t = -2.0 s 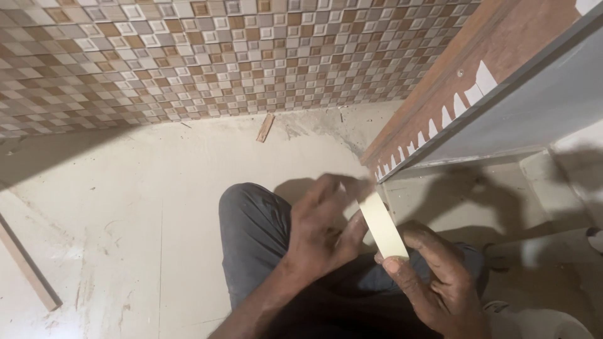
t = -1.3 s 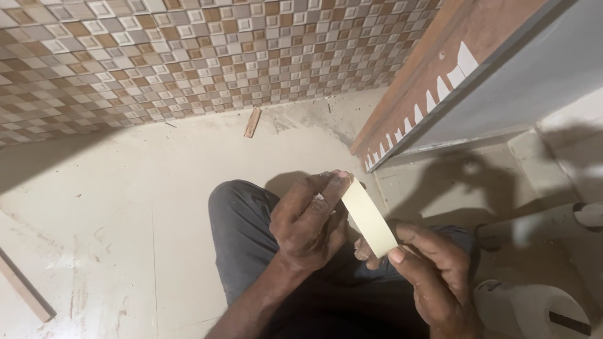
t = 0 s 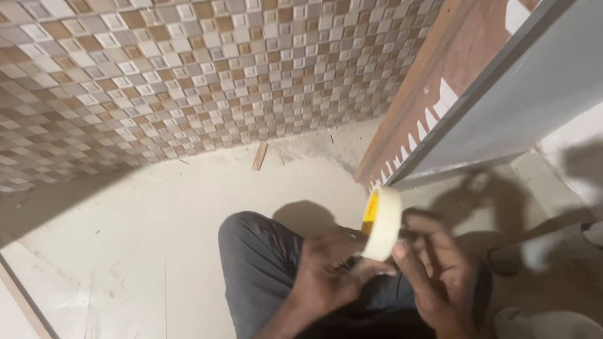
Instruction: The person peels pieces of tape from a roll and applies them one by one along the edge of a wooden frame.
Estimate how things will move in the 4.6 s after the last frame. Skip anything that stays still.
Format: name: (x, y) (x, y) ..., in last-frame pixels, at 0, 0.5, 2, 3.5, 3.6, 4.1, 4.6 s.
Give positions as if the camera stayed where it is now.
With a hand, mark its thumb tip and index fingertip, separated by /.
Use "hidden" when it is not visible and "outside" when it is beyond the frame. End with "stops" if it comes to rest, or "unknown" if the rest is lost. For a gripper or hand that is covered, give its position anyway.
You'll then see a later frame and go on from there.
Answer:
roll of cream masking tape: (382, 223) (391, 222) (390, 218) (409, 218) (406, 219) (412, 217) (431, 232)
left hand: (388, 268)/(382, 243) (368, 256)/(357, 233) (372, 244)/(375, 226) (395, 244)/(399, 232) (390, 234)/(398, 217) (399, 237)/(410, 225) (415, 219)/(411, 214)
right hand: (401, 249)/(405, 221) (413, 257)/(389, 229) (386, 257)/(387, 224) (407, 247)/(406, 214) (406, 246)/(405, 215) (407, 246)/(412, 211) (436, 242)/(434, 235)

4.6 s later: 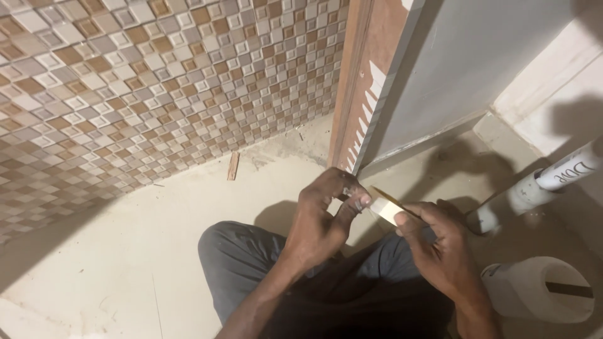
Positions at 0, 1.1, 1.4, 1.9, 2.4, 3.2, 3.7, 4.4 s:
roll of cream masking tape: (392, 209) (445, 263) (437, 281) hidden hidden hidden hidden hidden
short strip of masking tape: (375, 202) (393, 204) (406, 188) (398, 185) (404, 80) (394, 36) (393, 40) (395, 34)
left hand: (368, 201)/(365, 196) (368, 208)/(368, 201) (381, 205)/(379, 193) (387, 188)/(383, 183) (374, 83)/(378, 85) (368, 40)/(369, 38) (371, 38)/(369, 34) (376, 29)/(376, 27)
right hand: (396, 218)/(395, 212) (428, 253)/(435, 251) (418, 269)/(425, 267) (420, 190)/(419, 186) (433, 81)/(428, 88) (418, 29)/(413, 36) (418, 31)/(432, 26) (399, 40)/(412, 30)

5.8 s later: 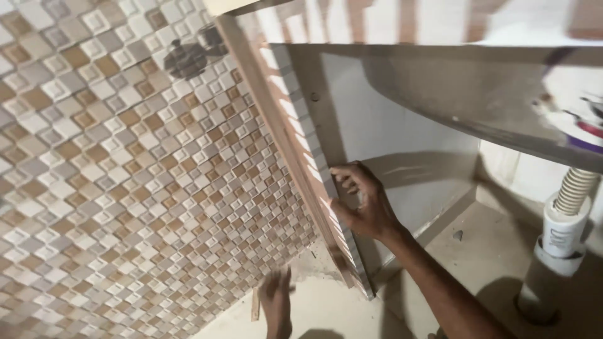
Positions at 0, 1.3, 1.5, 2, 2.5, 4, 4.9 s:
roll of cream masking tape: hidden outside outside outside outside (326, 314) (339, 306)
left hand: (286, 271)/(288, 272) (309, 329)/(311, 327) outside/(333, 333) outside/(289, 327) outside/(269, 332) outside/(308, 338) (326, 333)/(321, 329)
right hand: (335, 199)/(333, 170) outside outside outside outside outside/(335, 319) (352, 328)/(352, 320)

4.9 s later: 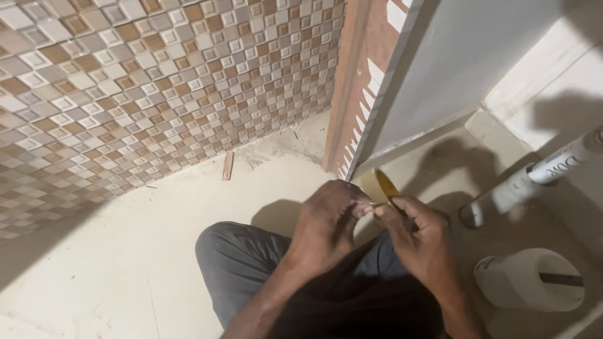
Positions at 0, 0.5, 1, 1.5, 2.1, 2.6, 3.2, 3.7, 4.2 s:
roll of cream masking tape: (381, 189) (404, 200) (446, 223) hidden hidden hidden hidden hidden hidden
short strip of masking tape: hidden (378, 203) (383, 231) (380, 183) (393, 145) (380, 55) (380, 53) (382, 52) (388, 51)
left hand: (366, 210)/(363, 204) (367, 205)/(364, 207) (359, 219)/(361, 213) (368, 190)/(365, 183) (380, 143)/(378, 139) (363, 59)/(363, 57) stops
right hand: (383, 212)/(379, 207) (399, 193)/(404, 196) (433, 214)/(440, 219) (391, 250)/(398, 243) (416, 146)/(416, 135) (399, 52)/(395, 48) (396, 50)/(396, 43) (403, 55)/(412, 51) (411, 60)/(418, 44)

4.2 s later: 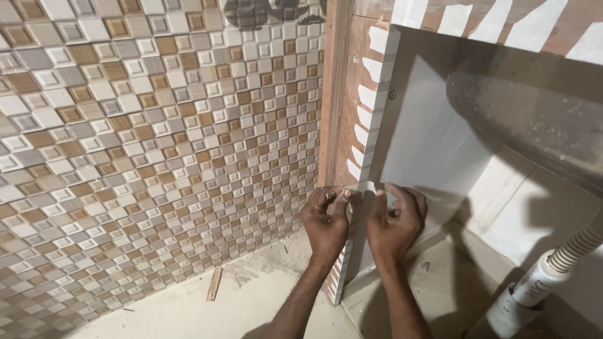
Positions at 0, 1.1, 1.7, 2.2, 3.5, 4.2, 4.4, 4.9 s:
left hand: (346, 194)/(344, 191) (348, 186)/(348, 184) (350, 183)/(349, 180) (343, 182)/(316, 166) (304, 278)/(302, 274) outside outside outside
right hand: (380, 195)/(383, 185) (363, 189)/(369, 186) (375, 183)/(378, 183) (375, 183)/(378, 185) outside outside outside outside

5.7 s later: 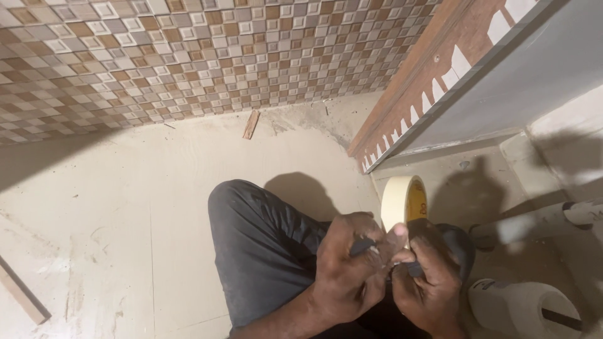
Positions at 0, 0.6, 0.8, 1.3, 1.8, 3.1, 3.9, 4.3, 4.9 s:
roll of cream masking tape: (403, 207) (426, 205) (421, 208) (423, 211) (423, 214) (458, 213) (481, 241) (457, 268) hidden
short strip of masking tape: hidden hidden hidden hidden hidden hidden (516, 261) (468, 162) (470, 129)
left hand: (407, 258)/(404, 228) (400, 243)/(401, 229) (408, 243)/(395, 226) (402, 234)/(402, 216) (409, 233)/(404, 222) (452, 208)/(456, 203) (483, 241)/(480, 243) (440, 159)/(437, 155) (457, 127)/(456, 122)
right hand: (406, 258)/(405, 246) (407, 241)/(408, 226) (411, 244)/(410, 237) (408, 245)/(406, 231) (404, 240)/(407, 226) (469, 209)/(467, 205) (480, 238)/(483, 233) (442, 256)/(453, 256) (482, 140)/(480, 133)

